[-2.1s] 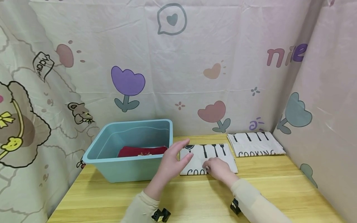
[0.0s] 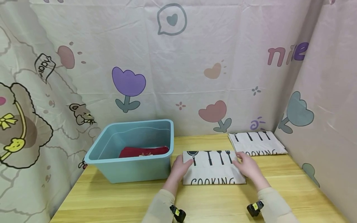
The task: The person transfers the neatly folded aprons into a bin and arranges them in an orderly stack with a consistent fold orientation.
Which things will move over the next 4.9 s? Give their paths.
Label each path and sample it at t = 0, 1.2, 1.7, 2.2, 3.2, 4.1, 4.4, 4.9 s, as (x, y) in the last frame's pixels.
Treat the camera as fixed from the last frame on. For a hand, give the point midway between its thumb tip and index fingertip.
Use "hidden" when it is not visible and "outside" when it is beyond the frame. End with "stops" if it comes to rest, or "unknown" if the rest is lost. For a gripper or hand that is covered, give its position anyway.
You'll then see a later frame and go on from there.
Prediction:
folded white apron with utensil print: (213, 167) (215, 168) (215, 168) (217, 168) (219, 162) (226, 152) (222, 149) (212, 143)
left hand: (185, 159) (183, 163) (183, 162) (184, 161) (186, 157) (190, 146) (187, 142) (175, 137)
right hand: (232, 158) (237, 162) (238, 163) (240, 162) (244, 155) (253, 144) (250, 140) (241, 133)

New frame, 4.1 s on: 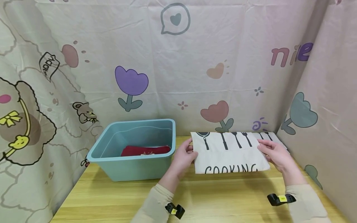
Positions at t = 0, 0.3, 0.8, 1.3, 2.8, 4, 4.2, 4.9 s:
folded white apron with utensil print: (228, 152) (224, 149) (214, 143) (200, 139) (159, 136) (137, 134) (136, 135) (146, 151)
left hand: (192, 146) (189, 142) (177, 136) (162, 131) (122, 128) (102, 128) (101, 128) (102, 131)
right hand: (256, 144) (253, 140) (243, 134) (231, 128) (189, 125) (166, 124) stops

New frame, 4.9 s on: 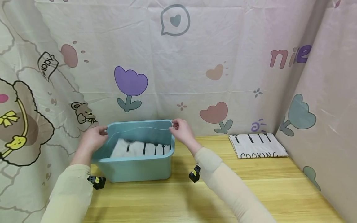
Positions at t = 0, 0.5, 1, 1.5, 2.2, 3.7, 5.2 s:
folded white apron with utensil print: (258, 146) (258, 146) (258, 146) (258, 146) (258, 146) (259, 145) (248, 151)
left hand: (100, 132) (107, 137) (111, 139) (117, 143) (127, 148) (152, 148) (191, 146)
right hand: (167, 126) (179, 130) (192, 137) (209, 143) (230, 147) (239, 156) (227, 164)

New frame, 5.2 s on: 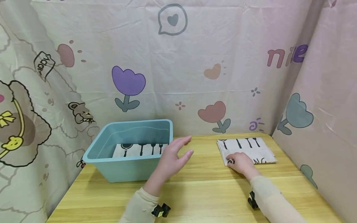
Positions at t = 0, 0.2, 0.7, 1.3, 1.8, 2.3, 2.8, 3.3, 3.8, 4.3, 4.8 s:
folded white apron with utensil print: (246, 151) (244, 152) (236, 156) (228, 162) (224, 166) stops
left hand: (189, 146) (192, 148) (191, 153) (189, 158) (187, 159) (187, 159) (189, 159) stops
right hand: (225, 163) (222, 165) (213, 170) (203, 177) (198, 182) (201, 177) (219, 160) (242, 155) (248, 158) (246, 162) (246, 163)

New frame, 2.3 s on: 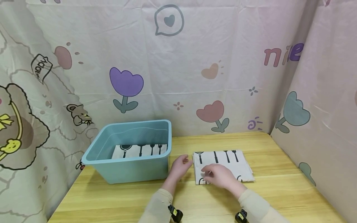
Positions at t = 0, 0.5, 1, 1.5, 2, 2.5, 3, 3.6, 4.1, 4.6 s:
folded white apron with utensil print: (223, 165) (223, 165) (223, 165) (223, 167) (224, 167) (224, 167) (222, 168) (222, 166) (222, 163) (223, 158)
left hand: (186, 159) (188, 159) (188, 159) (190, 159) (190, 160) (190, 160) (194, 162) (192, 160) (191, 158) (190, 152)
right hand: (200, 177) (218, 159) (240, 154) (247, 157) (245, 161) (245, 162) (243, 163) (241, 161) (243, 157) (246, 151)

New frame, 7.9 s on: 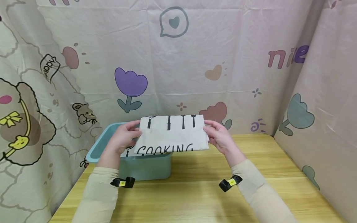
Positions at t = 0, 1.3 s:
folded white apron with utensil print: (172, 134) (139, 135)
left hand: (137, 126) (104, 129)
right hand: (200, 126) (165, 126)

